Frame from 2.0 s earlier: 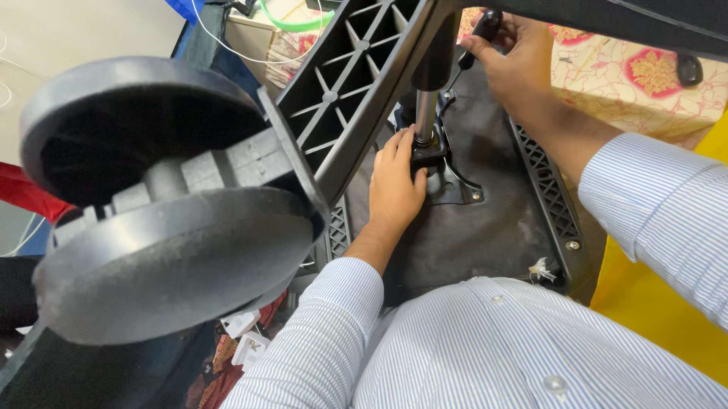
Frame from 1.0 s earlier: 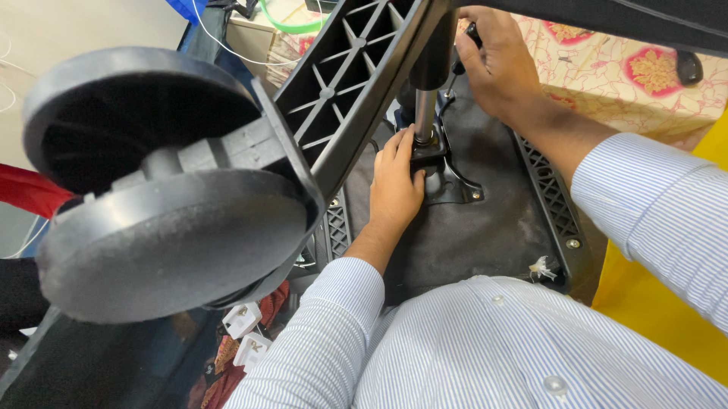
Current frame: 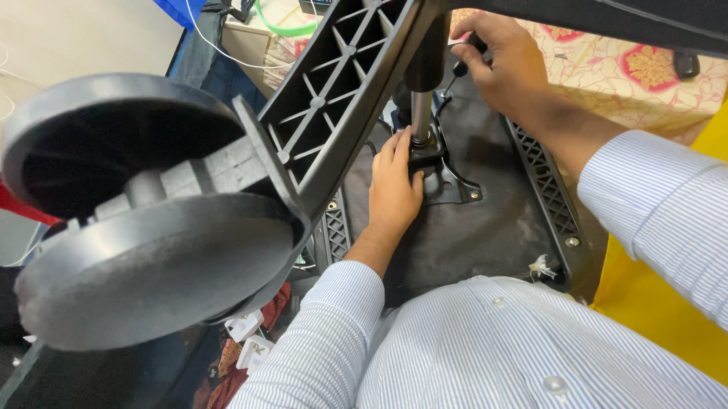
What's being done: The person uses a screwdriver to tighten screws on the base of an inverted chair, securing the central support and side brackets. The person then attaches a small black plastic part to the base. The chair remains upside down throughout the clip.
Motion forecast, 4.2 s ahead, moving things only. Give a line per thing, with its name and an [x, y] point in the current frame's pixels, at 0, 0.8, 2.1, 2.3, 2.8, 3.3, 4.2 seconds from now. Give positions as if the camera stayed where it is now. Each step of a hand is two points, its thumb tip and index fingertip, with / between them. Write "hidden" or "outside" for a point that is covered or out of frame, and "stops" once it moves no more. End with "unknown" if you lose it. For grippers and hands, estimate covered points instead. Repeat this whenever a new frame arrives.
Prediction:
left hand: [419, 176]/[409, 129] [423, 178]/[408, 129] [433, 157]/[402, 125] [435, 112]/[408, 80] [419, 94]/[415, 89] stops
right hand: [461, 52]/[463, 38] [455, 53]/[455, 34] [469, 53]/[462, 33] [455, 56]/[461, 41] [458, 51]/[453, 29] [460, 45]/[450, 28] [470, 57]/[466, 36]

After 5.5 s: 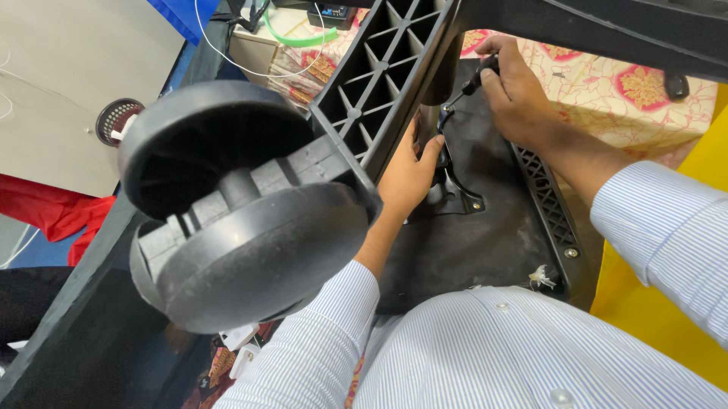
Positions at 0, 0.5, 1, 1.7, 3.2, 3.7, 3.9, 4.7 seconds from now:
black-handled screwdriver: [474, 81] [480, 91] [642, 183] [666, 236] [640, 235] [638, 239] [651, 239] [653, 246]
left hand: [441, 138]/[416, 105] [448, 148]/[421, 106] [455, 167]/[418, 126] [549, 279]/[564, 243] [544, 288]/[566, 257] [548, 288]/[568, 259] stops
right hand: [482, 71]/[479, 51] [482, 87]/[482, 68] [671, 157]/[681, 142] [694, 227]/[703, 213] [674, 228]/[671, 201] [671, 233]/[670, 216] [676, 228]/[687, 204] [667, 235]/[671, 217]

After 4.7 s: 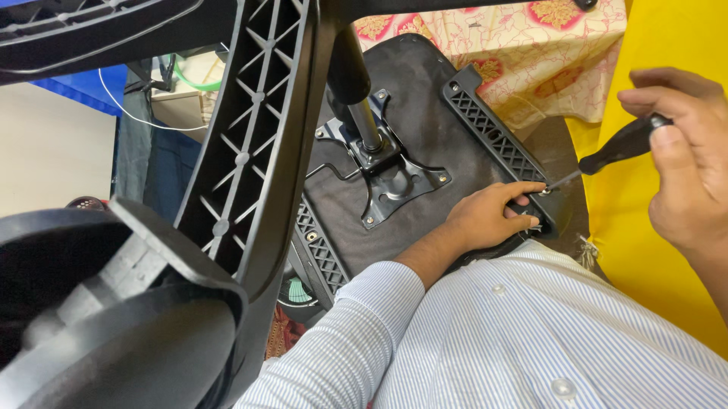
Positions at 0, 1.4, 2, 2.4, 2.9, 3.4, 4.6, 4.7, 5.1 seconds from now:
black-handled screwdriver: [612, 153] [595, 162] [599, 164] [608, 168] [611, 158] [597, 161] [594, 153] [596, 154] [602, 157]
left hand: [535, 227]/[543, 189] [534, 227]/[539, 188] [533, 230]/[541, 190] [530, 223]/[539, 190] [539, 214]/[543, 190] [545, 200]/[535, 192] [538, 197]/[540, 188] [538, 194]/[543, 186] [548, 195]/[538, 187]
right hand: [622, 138]/[620, 118] [586, 151]/[604, 132] [595, 150]/[610, 125] [604, 145]/[624, 135] [643, 147]/[630, 120] [611, 152]/[611, 122] [615, 157]/[630, 134] [601, 145]/[610, 121] [642, 144]/[621, 118]

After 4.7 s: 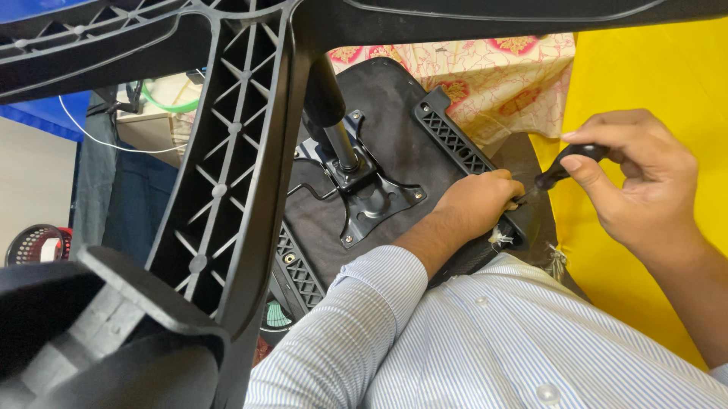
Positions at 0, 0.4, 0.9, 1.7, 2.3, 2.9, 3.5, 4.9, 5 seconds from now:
black-handled screwdriver: [562, 168] [567, 171] [578, 181] [537, 145] [515, 150] [506, 156] [571, 160] [574, 171] [574, 171]
left hand: [513, 207]/[518, 199] [523, 208]/[513, 200] [510, 202]/[510, 201] [556, 162]/[538, 103] [533, 165]/[513, 106] [524, 173]/[507, 114] [582, 191]/[578, 160] [516, 215]/[496, 226] [516, 215]/[496, 225]
right hand: [566, 159]/[573, 138] [602, 158]/[582, 135] [564, 177]/[586, 152] [571, 158]/[566, 140] [526, 207]/[520, 201] [518, 203]/[516, 196] [561, 162]/[538, 129] [584, 152]/[575, 154] [585, 151]/[578, 153]

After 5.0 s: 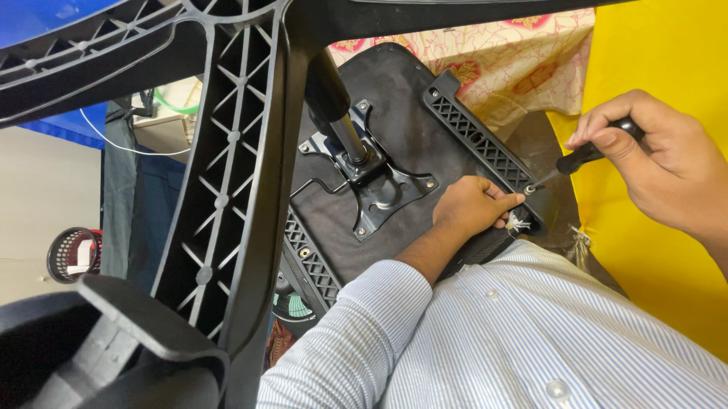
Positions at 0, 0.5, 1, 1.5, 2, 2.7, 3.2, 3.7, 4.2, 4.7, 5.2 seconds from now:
black-handled screwdriver: [585, 153] [575, 151] [572, 140] [567, 154] [582, 155] [578, 150] [560, 135] [542, 120] [446, 178] [403, 189] [349, 287]
black wheeled office chair: [362, 161] [362, 161] [362, 161] [362, 161] [362, 161] [374, 179] [383, 152] [384, 148] [379, 160] [367, 146] [359, 146]
left hand: [525, 201]/[504, 212] [524, 200]/[505, 212] [521, 189]/[500, 197] [509, 188]/[503, 196] [509, 187]/[506, 195] [448, 161]/[428, 138] [453, 172]/[438, 162] [395, 108]/[388, 98] [283, 193]/[317, 119] [306, 301]/[298, 293] [328, 290]/[314, 282]
right hand: [597, 132]/[589, 134] [581, 145]/[561, 131] [584, 120]/[565, 106] [584, 154]/[573, 124] [585, 145]/[592, 122] [570, 140]/[572, 122] [545, 132]/[543, 105] [546, 125]/[534, 98] [445, 185]/[426, 159] [412, 170]/[419, 136] [361, 274]/[343, 252]

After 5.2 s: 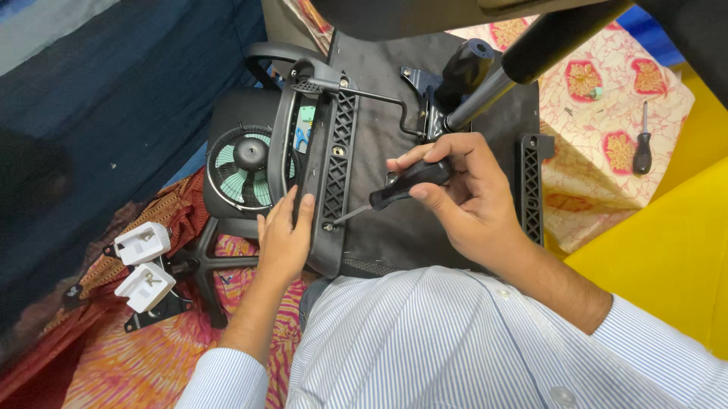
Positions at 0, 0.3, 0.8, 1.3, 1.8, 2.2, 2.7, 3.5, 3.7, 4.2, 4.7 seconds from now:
black-handled screwdriver: [398, 190] [394, 195] [398, 192] [405, 189] [398, 201] [399, 205] [391, 209] [396, 205] [391, 195] [387, 200] [390, 209]
left hand: [309, 196]/[293, 181] [317, 197]/[292, 176] [325, 219]/[290, 181] [326, 220]/[292, 185] [327, 219]/[293, 185] [326, 217]/[295, 184] [326, 217]/[297, 183] [328, 221]/[314, 209] [330, 221]/[316, 209] [328, 220]/[302, 190] [328, 220]/[309, 193]
right hand: [416, 191]/[432, 159] [412, 194]/[428, 163] [409, 199]/[427, 165] [421, 183]/[439, 151] [415, 211]/[433, 178] [420, 229]/[401, 180] [395, 232]/[377, 190] [394, 228]/[383, 187] [393, 213]/[388, 178] [406, 221]/[389, 183] [394, 228]/[385, 195]

